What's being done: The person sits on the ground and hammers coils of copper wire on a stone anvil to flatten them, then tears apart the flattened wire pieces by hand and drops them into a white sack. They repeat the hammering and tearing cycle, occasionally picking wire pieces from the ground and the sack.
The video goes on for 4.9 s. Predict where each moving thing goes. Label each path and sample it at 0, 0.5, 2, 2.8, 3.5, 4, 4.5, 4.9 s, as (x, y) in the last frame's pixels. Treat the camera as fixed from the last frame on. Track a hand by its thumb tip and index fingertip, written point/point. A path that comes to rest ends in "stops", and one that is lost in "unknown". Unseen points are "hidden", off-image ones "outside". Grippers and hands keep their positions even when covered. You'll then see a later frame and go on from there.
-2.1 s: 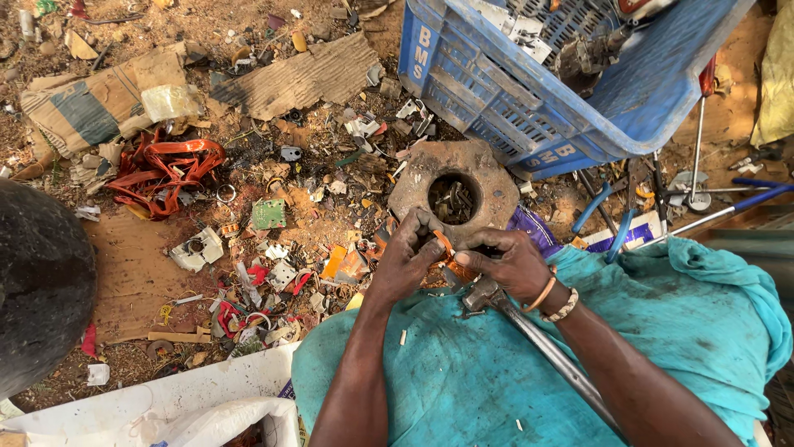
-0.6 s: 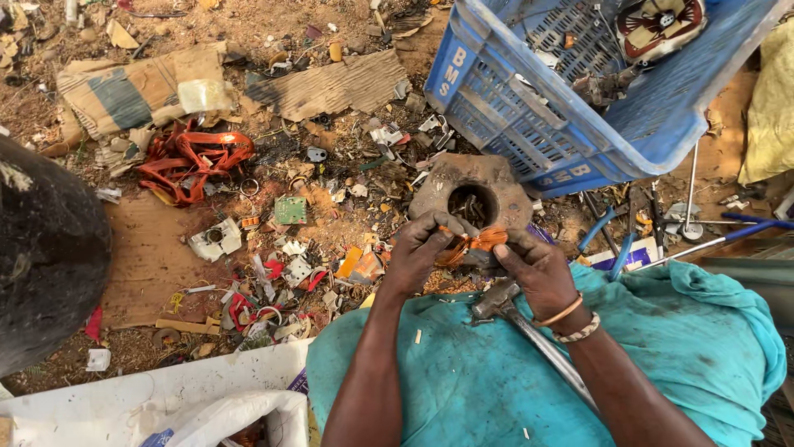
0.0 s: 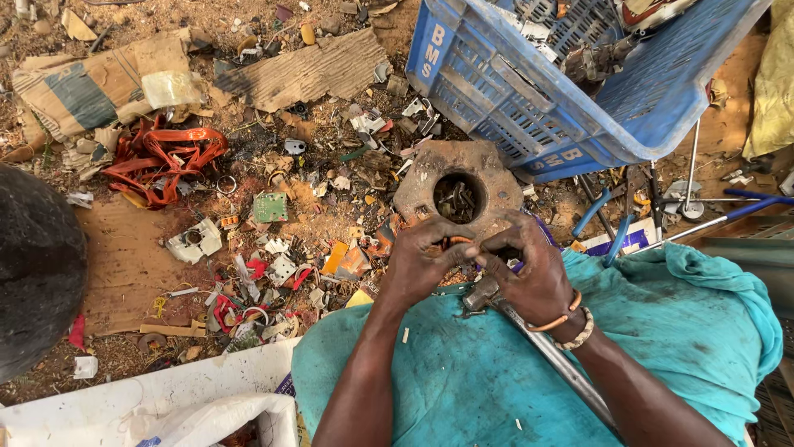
copper wire bundle: (457, 246) (437, 230) (437, 192) (452, 212) (329, 219) (354, 190) (340, 203) (340, 203)
copper wire coil on a dark core: hidden hidden hidden hidden (396, 249) (416, 238) (392, 220) (376, 214)
left hand: (474, 252)/(469, 230) (415, 212)/(420, 209) (440, 214)/(427, 181) (408, 220)/(409, 198) (332, 202)/(347, 192) (405, 214)/(408, 211) (398, 213)/(392, 200) (355, 195)/(371, 184)
right hand: (480, 260)/(499, 215) (525, 237)/(508, 230) (353, 276)/(395, 144) (500, 206)/(514, 182) (399, 257)/(400, 247) (401, 257)/(410, 222) (404, 241)/(408, 227) (415, 219)/(412, 210)

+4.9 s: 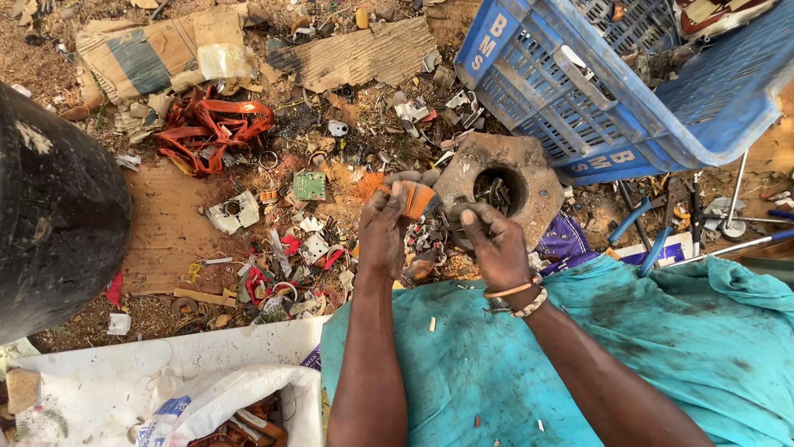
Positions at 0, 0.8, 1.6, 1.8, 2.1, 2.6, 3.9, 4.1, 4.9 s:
steel hammer: (558, 338) (558, 338) (562, 351) (573, 352) (563, 309) (561, 275) (559, 286) (561, 289) (571, 298)
copper wire coil on a dark core: (417, 200) (425, 214) (467, 227) (470, 232) (479, 228) (480, 230) (476, 230) (476, 228) (484, 233)
left hand: (398, 180)/(415, 170) (424, 196)/(431, 184) (462, 226)/(445, 213) (460, 244)/(464, 211) (465, 250)/(467, 209) (448, 242)/(461, 193) (452, 247)/(466, 203) (451, 244)/(467, 200) (474, 246)/(478, 222)
right hand: (456, 208)/(451, 200) (496, 408)/(495, 398) (544, 334)/(531, 322) (553, 345)/(546, 332) (544, 312)/(544, 279) (539, 288)/(557, 244) (535, 290)/(549, 251) (536, 293)/(543, 256) (546, 282)/(556, 262)

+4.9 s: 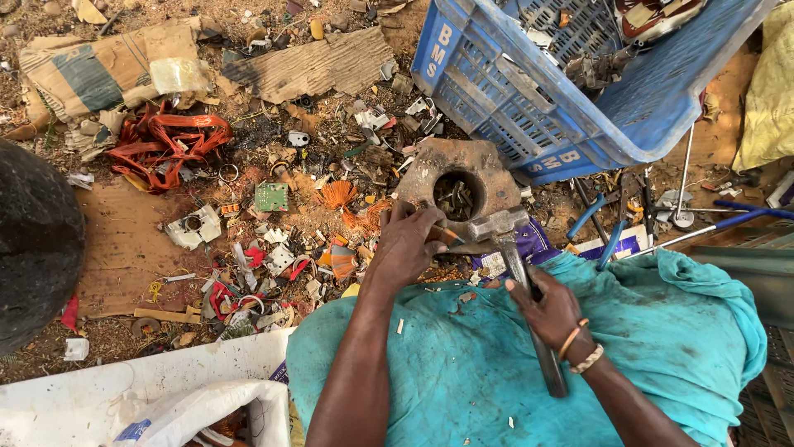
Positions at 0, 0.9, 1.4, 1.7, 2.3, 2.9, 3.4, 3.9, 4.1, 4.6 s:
steel hammer: (525, 293) (532, 327) (532, 327) (532, 327) (532, 327) (532, 327) (532, 327) (527, 296) (514, 267) (518, 263)
copper wire coil on a dark core: (447, 235) (455, 243) (444, 232) (435, 232) (453, 229) (453, 243) (433, 229) (436, 235) (428, 229) (430, 224)
left hand: (438, 249)/(441, 224) (451, 239)/(451, 227) (412, 211)/(410, 206) (409, 211)/(401, 195) (457, 256)/(451, 209) (447, 236)/(447, 229) (410, 211)/(402, 207) (418, 227)/(418, 196) (422, 224)/(422, 198) (421, 226)/(424, 200)
right hand: (508, 279)/(517, 260) (472, 247)/(471, 235) (468, 252)/(468, 235) (465, 247)/(462, 232) (469, 242)/(470, 230) (473, 254)/(473, 241) (447, 238)/(450, 225) (502, 271)/(500, 279) (499, 274)/(504, 248) (494, 268)/(498, 233)

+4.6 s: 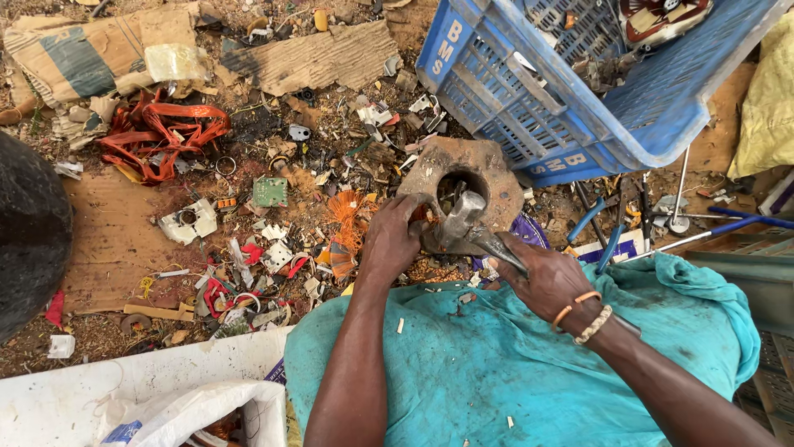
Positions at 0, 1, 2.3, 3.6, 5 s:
steel hammer: (524, 264) (542, 284) stops
left hand: (423, 225)/(427, 199) (422, 229)/(415, 220) (437, 228)/(434, 214) (418, 200)/(413, 183) (430, 212)/(426, 209)
right hand: (496, 269)/(500, 234) (456, 236)/(449, 208) (454, 238)/(460, 228) (372, 212)/(373, 156) (436, 245)/(439, 215)

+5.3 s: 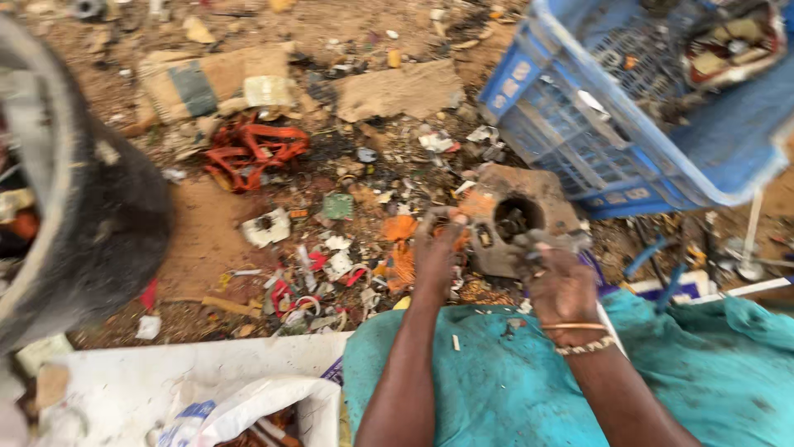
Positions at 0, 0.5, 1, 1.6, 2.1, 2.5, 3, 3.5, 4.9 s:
copper wire coil on a dark core: (462, 226) (496, 224) (517, 246) (506, 256) (507, 272) (514, 281) (506, 275) (503, 252) (508, 256)
left hand: (461, 220)/(458, 216) (492, 232)/(489, 205) (499, 246)/(495, 227) (487, 240)/(486, 227) (509, 251)/(503, 245) (510, 255)/(508, 258) (510, 250)/(505, 253) (506, 256)/(503, 233) (480, 238)/(482, 220)
right hand: (536, 238)/(523, 223) (470, 231)/(495, 170) (541, 247)/(550, 234) (530, 263)/(539, 252) (529, 275)/(533, 267) (527, 285)/(533, 279) (512, 276)/(518, 262) (578, 210)/(547, 180) (529, 255)/(534, 242)

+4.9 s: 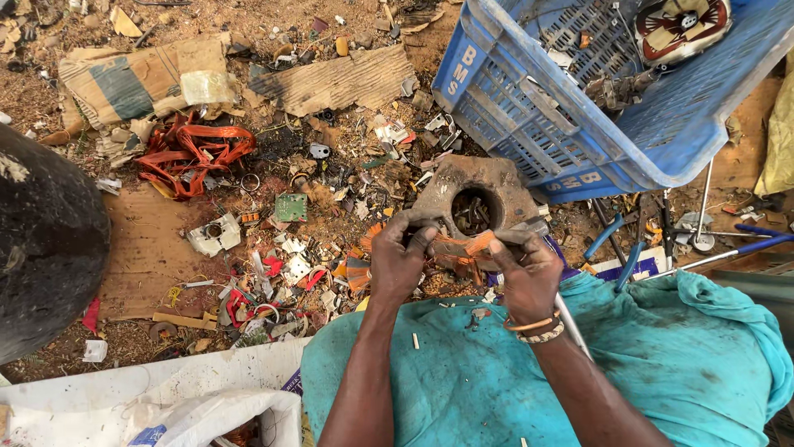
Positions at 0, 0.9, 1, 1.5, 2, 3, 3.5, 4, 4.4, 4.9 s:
copper wire coil on a dark core: (465, 248) (477, 258) (478, 262) (478, 270) (476, 284) (478, 269) (456, 278) (468, 281) (462, 280) (473, 282)
left hand: (436, 232)/(438, 213) (467, 260)/(460, 246) (467, 262)/(463, 249) (429, 230)/(420, 224) (443, 249)/(437, 223) (466, 266)/(464, 255) (411, 227)/(405, 214) (456, 268)/(459, 256) (405, 230)/(399, 209) (466, 259)/(464, 250)
right hand: (487, 245)/(491, 232) (479, 259)/(483, 241) (479, 262)/(483, 244) (474, 272)/(479, 257) (481, 275)/(476, 261) (480, 271)/(480, 258) (475, 280)/(476, 267) (477, 278)/(481, 267) stops

